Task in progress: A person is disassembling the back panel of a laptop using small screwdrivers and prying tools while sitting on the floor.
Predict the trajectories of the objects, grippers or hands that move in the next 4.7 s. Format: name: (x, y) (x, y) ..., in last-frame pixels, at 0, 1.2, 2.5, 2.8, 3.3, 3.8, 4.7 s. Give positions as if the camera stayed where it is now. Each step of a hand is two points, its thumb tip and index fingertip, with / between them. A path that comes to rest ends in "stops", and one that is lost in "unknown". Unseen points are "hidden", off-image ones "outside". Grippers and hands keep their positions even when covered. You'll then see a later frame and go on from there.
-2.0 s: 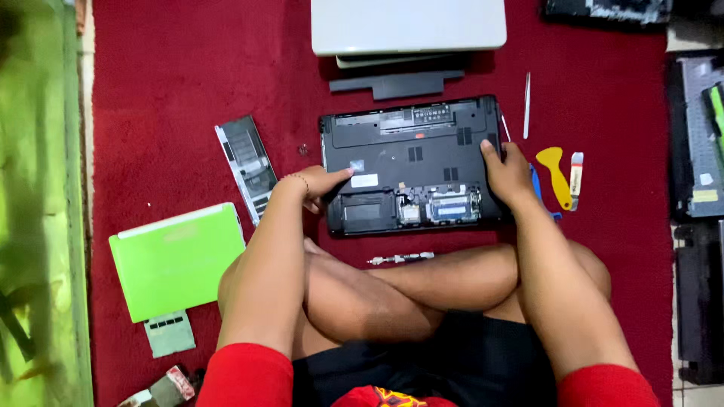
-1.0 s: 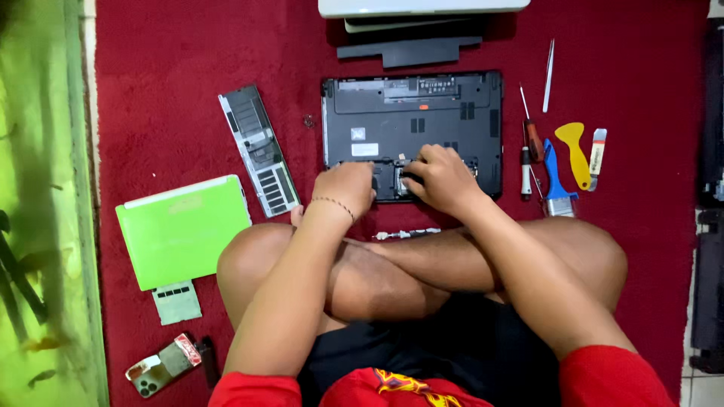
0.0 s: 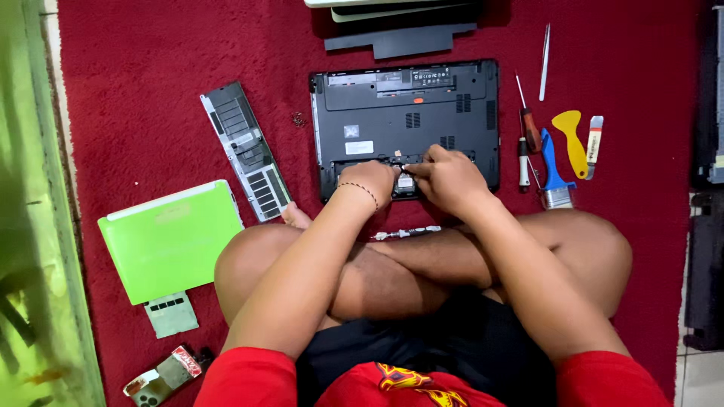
left hand: (388, 195)/(392, 183) (376, 172)/(377, 160) (392, 179)/(377, 181) (392, 179)/(378, 188) (395, 182)/(382, 192) (397, 179)/(382, 191) (401, 182)/(383, 192)
right hand: (421, 178)/(412, 173) (415, 167)/(413, 166) (403, 172)/(406, 170) (406, 170)/(407, 169) (402, 170)/(408, 170) (403, 169)/(408, 169) (418, 163)/(414, 156)

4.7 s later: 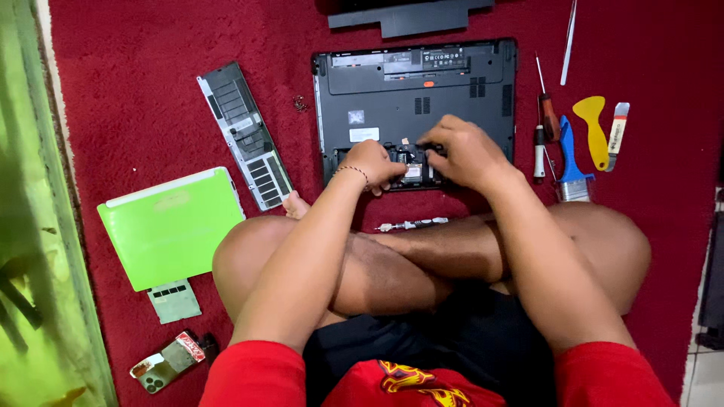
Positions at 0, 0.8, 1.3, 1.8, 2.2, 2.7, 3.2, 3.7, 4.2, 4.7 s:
left hand: (409, 172)/(390, 183) (408, 172)/(390, 180) (345, 148)/(325, 134) (389, 160)/(388, 157) (390, 171)/(393, 173) (388, 166)/(393, 161) (354, 143)/(355, 127) (345, 149)/(321, 122) (442, 174)/(467, 138) (492, 178)/(506, 163)
right hand: (427, 153)/(424, 146) (430, 154)/(430, 144) (483, 128)/(517, 97) (480, 128)/(515, 94) (480, 127)/(515, 94) (475, 130)/(512, 89) (400, 227)/(409, 218) (426, 208)/(429, 203) (560, 122)/(563, 112) (587, 160)/(583, 152)

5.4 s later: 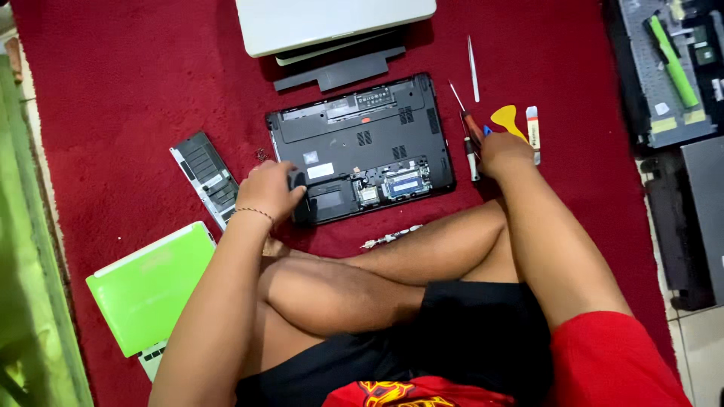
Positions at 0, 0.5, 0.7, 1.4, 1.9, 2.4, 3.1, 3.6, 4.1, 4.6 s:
long laptop access cover: (210, 184) (210, 184) (210, 184) (210, 184) (210, 184) (210, 184) (218, 190) (192, 164) (173, 167) (179, 160)
thin precision screwdriver: (445, 147) (410, 128) (329, 139) (296, 131) (411, 112) (449, 126) (383, 141) (390, 138) (380, 151) (323, 170)
left hand: (301, 190)/(295, 171) (256, 165)/(246, 151) (240, 158)/(240, 152) (290, 182)/(290, 181) (293, 177)/(298, 174) (298, 184)/(290, 166) (220, 174)/(202, 163) (218, 151)/(137, 136) (151, 130)/(150, 140) (156, 130)/(158, 138)
right hand: (486, 156)/(494, 156) (405, 129)/(395, 121) (322, 158)/(324, 145) (291, 142)/(302, 132) (405, 117)/(417, 115) (434, 130)/(451, 130) (386, 149)/(381, 140) (389, 152)/(391, 141) (384, 168)/(386, 151) (307, 184)/(327, 183)

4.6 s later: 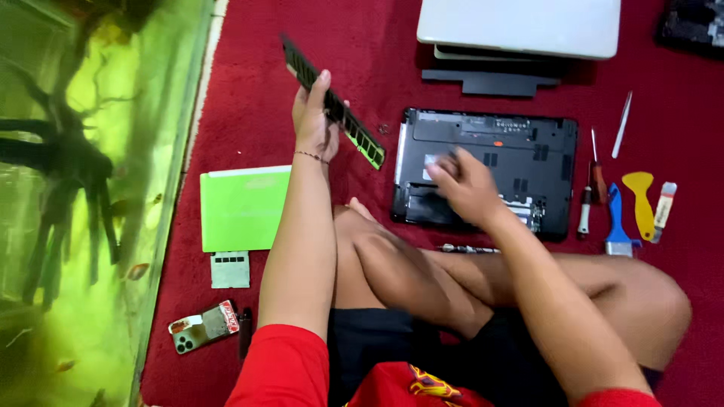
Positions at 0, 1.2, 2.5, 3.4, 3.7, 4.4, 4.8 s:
long laptop access cover: (333, 104) (482, 206) stops
thin precision screwdriver: (449, 162) (510, 213) (510, 210) (505, 206) (523, 194) (563, 182) (552, 183)
left hand: (330, 72)/(322, 81) (391, 165)/(380, 142) (414, 222)/(431, 185) stops
right hand: (430, 168)/(445, 175) (524, 239)/(524, 214) (519, 233)/(522, 211) (516, 234)/(524, 212) (513, 227)/(533, 212) (544, 213)/(565, 205) (539, 213)/(557, 206)

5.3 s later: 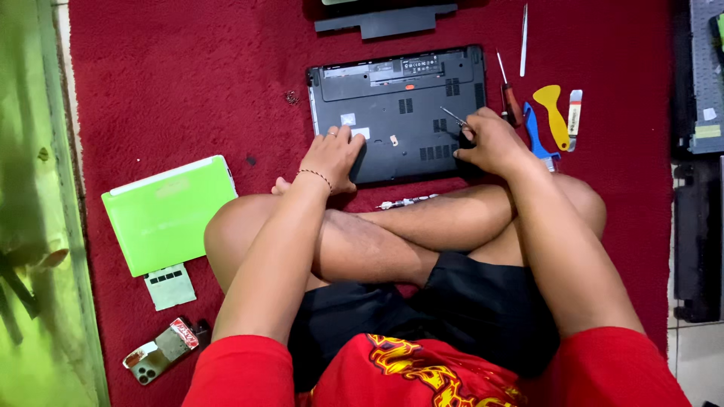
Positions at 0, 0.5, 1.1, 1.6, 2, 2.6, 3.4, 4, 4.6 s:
thin precision screwdriver: (462, 121) (433, 136) (419, 151) (422, 148) (420, 150) (418, 151) (417, 152) (473, 105) (484, 101)
left hand: (351, 191)/(357, 146) (351, 191)/(358, 146) (352, 189)/(356, 143) (345, 187)/(345, 143) (346, 187)/(346, 143) (345, 186)/(346, 143) (355, 181)/(371, 151) (364, 158)/(373, 151) (384, 169)/(404, 156)
right hand: (459, 157)/(474, 140) (432, 173)/(449, 149) (432, 175)/(434, 150) (434, 173)/(441, 153) (433, 175)/(439, 153) (432, 173)/(433, 148) (432, 176)/(427, 147) (460, 152)/(482, 125) (461, 150)/(490, 128)

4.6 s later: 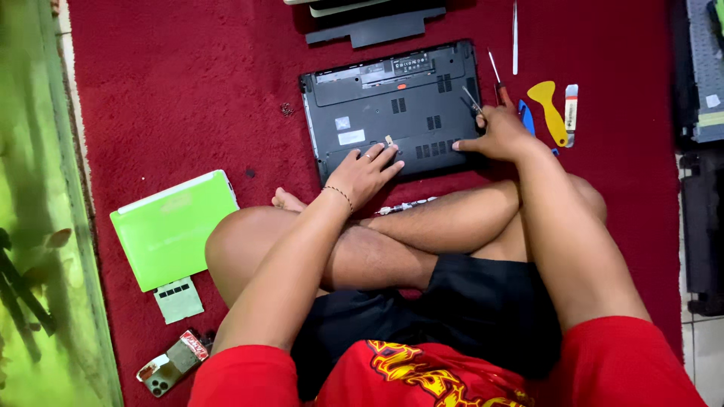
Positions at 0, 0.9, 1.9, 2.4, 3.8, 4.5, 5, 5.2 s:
thin precision screwdriver: (476, 105) (459, 114) (455, 116) (450, 119) (436, 131) (439, 132) stops
left hand: (381, 177)/(400, 164) (372, 190)/(383, 139) (373, 191)/(380, 144) (372, 190)/(382, 140) (372, 190)/(381, 144) (327, 157)/(320, 136) (328, 170)/(312, 155) (329, 172)/(313, 153)
right hand: (456, 154)/(484, 131) (453, 146)/(465, 134) (454, 149)/(469, 135) (447, 151)/(464, 135) (441, 163)/(455, 145) stops

